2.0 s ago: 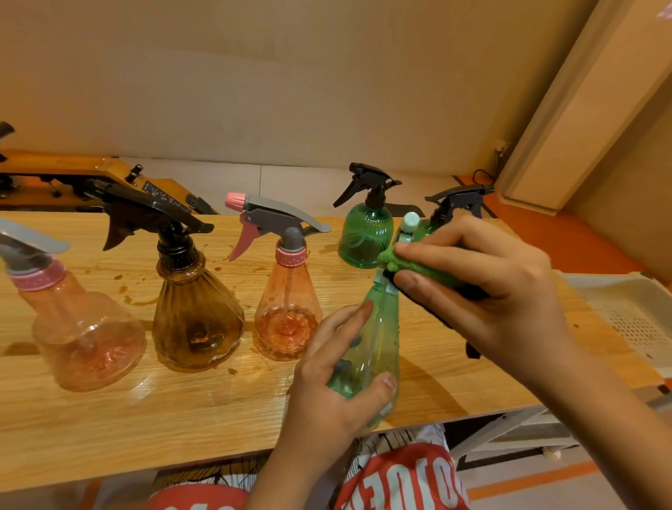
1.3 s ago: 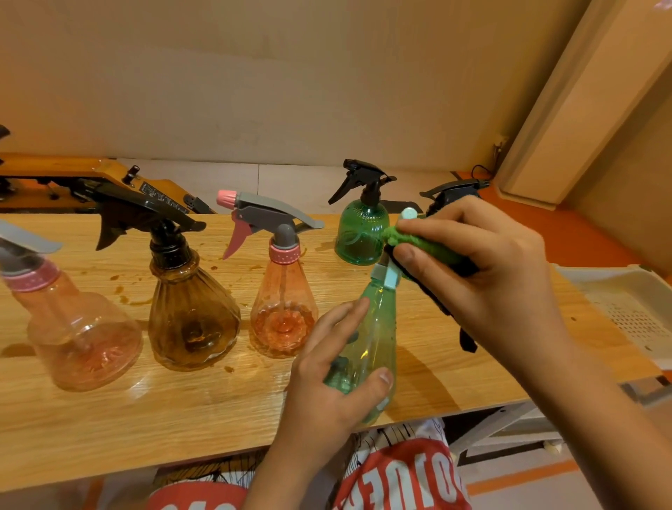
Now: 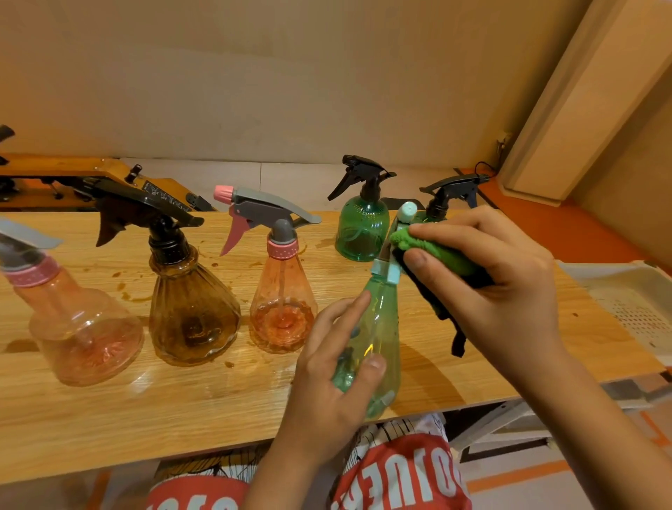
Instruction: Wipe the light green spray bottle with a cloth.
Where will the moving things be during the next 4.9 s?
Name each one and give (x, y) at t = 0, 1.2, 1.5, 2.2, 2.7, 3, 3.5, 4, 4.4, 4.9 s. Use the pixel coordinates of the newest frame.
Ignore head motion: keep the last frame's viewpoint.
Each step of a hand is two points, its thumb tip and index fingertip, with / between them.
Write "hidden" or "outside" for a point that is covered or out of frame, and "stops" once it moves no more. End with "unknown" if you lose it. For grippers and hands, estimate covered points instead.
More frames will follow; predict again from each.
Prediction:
light green spray bottle: (375, 326) (368, 324) (367, 320) (363, 320) (366, 319) (367, 319) (357, 317) (360, 321) (363, 323) (357, 328)
green and black cloth: (439, 261) (463, 253) (464, 254) (484, 234) (460, 241) (454, 226) (429, 253) (429, 273) (441, 269) (434, 284)
left hand: (377, 350)/(369, 289) (383, 375)/(360, 292) (385, 372)/(359, 290) (385, 365)/(339, 286) (378, 359)/(350, 286) (382, 371)/(356, 289) (379, 364)/(347, 287) (381, 366)/(352, 291) (384, 368)/(355, 294) (377, 385)/(350, 306)
right hand: (417, 254)/(416, 226) (440, 248)/(440, 222) (440, 250)/(442, 221) (464, 224)/(469, 200) (436, 237)/(441, 214) (432, 222)/(436, 201) (409, 252)/(410, 230) (403, 270)/(407, 248) (413, 263)/(422, 242) (411, 280)/(424, 251)

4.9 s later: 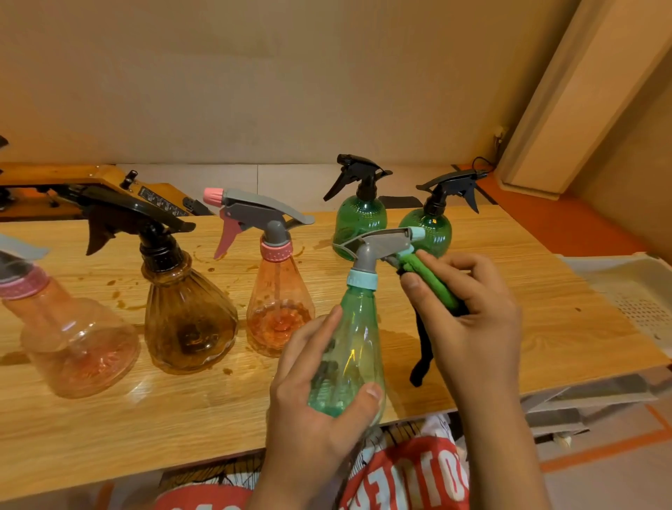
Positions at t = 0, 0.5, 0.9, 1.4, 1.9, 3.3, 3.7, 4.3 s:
green and black cloth: (433, 284) (434, 296) (444, 274) (401, 262) (437, 253) (385, 241) (403, 227) (384, 263)
right hand: (409, 281)/(422, 251) (411, 285)/(420, 264) (424, 260)/(434, 242) (376, 251)/(383, 236) (414, 245)/(421, 228) (357, 236)/(357, 216) (374, 219)/(373, 205) (360, 261)/(358, 238)

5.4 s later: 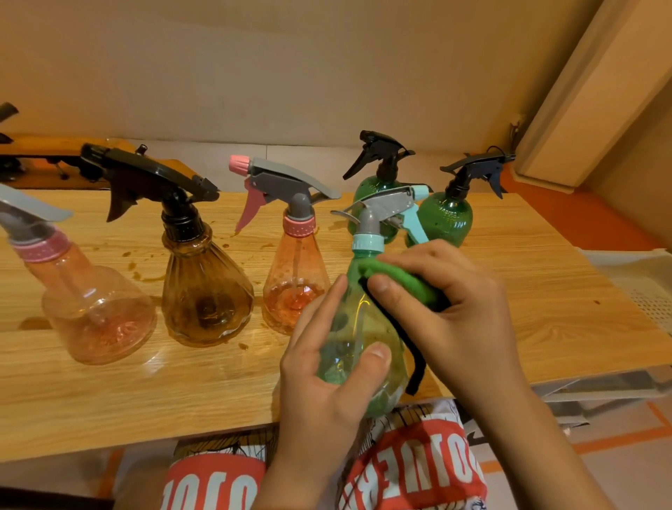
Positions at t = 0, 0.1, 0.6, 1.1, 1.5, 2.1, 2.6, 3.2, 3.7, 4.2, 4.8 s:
light green spray bottle: (360, 310) (356, 308) (383, 316) (385, 316) (396, 308) (388, 317) (372, 312) (387, 310) (389, 309) (362, 301) (405, 312)
green and black cloth: (403, 284) (401, 308) (441, 282) (438, 287) (455, 274) (437, 288) (423, 298) (445, 286) (450, 278) (412, 325) (464, 286)
left hand: (388, 350)/(357, 275) (382, 352)/(354, 275) (405, 365)/(374, 282) (419, 365)/(377, 282) (413, 377)/(382, 283) (415, 377)/(377, 285) (407, 371)/(365, 281) (406, 382)/(372, 290) (418, 388)/(375, 291) (396, 377)/(349, 286) (409, 376)/(395, 293)
right hand: (377, 280)/(377, 261) (374, 305)/(371, 286) (406, 279)/(409, 261) (412, 280)/(407, 259) (434, 268)/(431, 248) (405, 284)/(407, 261) (398, 293)/(394, 268) (416, 282)/(415, 258) (418, 274)/(417, 253) (383, 317)/(382, 289) (440, 277)/(439, 258)

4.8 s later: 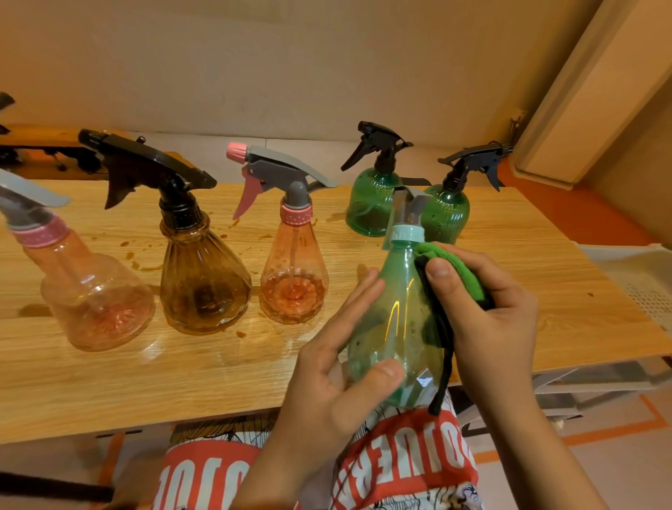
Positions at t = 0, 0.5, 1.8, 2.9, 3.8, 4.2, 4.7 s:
light green spray bottle: (399, 299) (391, 293) (364, 292) (364, 293) (380, 290) stops
green and black cloth: (458, 273) (458, 284) (423, 278) (418, 303) (440, 273) (442, 262) (432, 261)
left hand: (402, 361)/(389, 280) (416, 384)/(369, 283) (393, 363)/(350, 276) (389, 374)/(350, 280) (392, 375)/(369, 284) (407, 381)/(371, 289) (404, 384)/(365, 285)
right hand: (434, 265)/(433, 247) (436, 279)/(436, 255) (392, 276)/(391, 255) (393, 298)/(391, 277) (419, 267)/(417, 255) (423, 257)/(419, 242) (409, 257)/(406, 239)

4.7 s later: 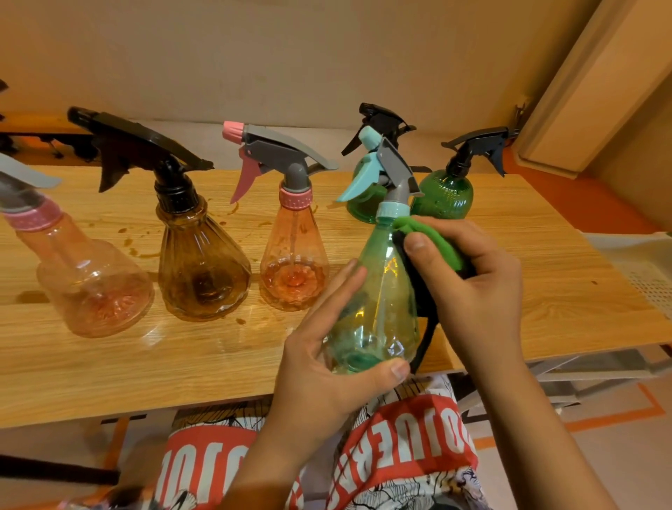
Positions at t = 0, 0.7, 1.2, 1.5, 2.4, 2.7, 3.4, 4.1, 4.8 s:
light green spray bottle: (381, 273) (386, 278) (376, 277) (375, 280) (367, 280) (362, 279) (365, 275) (367, 278) (361, 273)
green and black cloth: (435, 246) (441, 249) (431, 269) (436, 269) (415, 285) (411, 285) (422, 273) (422, 279) (419, 299)
left hand: (405, 369)/(366, 270) (415, 371)/(371, 267) (366, 332)/(366, 266) (396, 355)/(354, 268) (409, 357)/(359, 263) (404, 357)/(350, 261) (386, 348)/(343, 263) (393, 337)/(354, 259) (383, 331)/(342, 257)
right hand: (411, 242)/(408, 224) (418, 245)/(414, 229) (410, 264)/(403, 249) (413, 266)/(408, 253) (386, 282)/(390, 265) (386, 282)/(388, 265) (393, 267)/(395, 254) (397, 274)/(395, 259) (392, 292)/(386, 275)

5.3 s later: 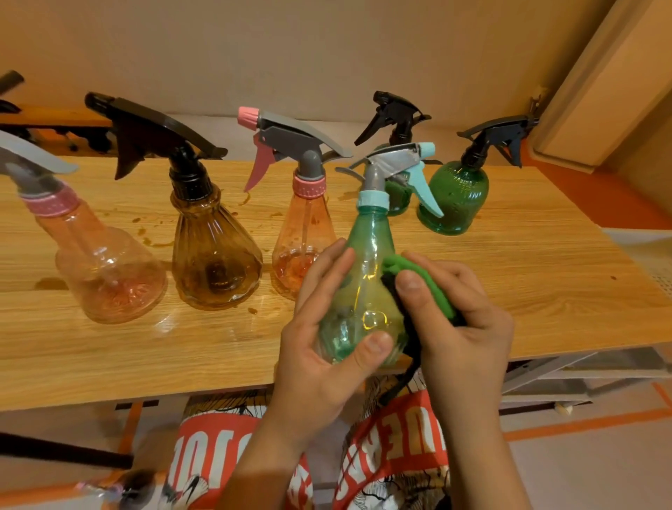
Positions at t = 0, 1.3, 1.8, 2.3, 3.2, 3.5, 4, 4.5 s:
light green spray bottle: (366, 265) (386, 270) (393, 269) (409, 271) (393, 266) (401, 267) (392, 265) (420, 278)
green and black cloth: (424, 286) (443, 282) (436, 306) (476, 279) (446, 289) (461, 279) (442, 319) (477, 297)
left hand: (391, 320)/(357, 249) (394, 315)/(358, 247) (403, 319)/(367, 250) (411, 354)/(378, 263) (405, 332)/(366, 255) (415, 330)/(371, 252) (406, 328)/(364, 249) (428, 339)/(394, 263)
right hand: (401, 279)/(407, 257) (430, 282)/(437, 255) (419, 300)/(429, 263) (454, 275)/(461, 251) (437, 296)/(434, 256) (442, 278)/(442, 248) (427, 316)/(426, 278) (461, 296)/(463, 259)

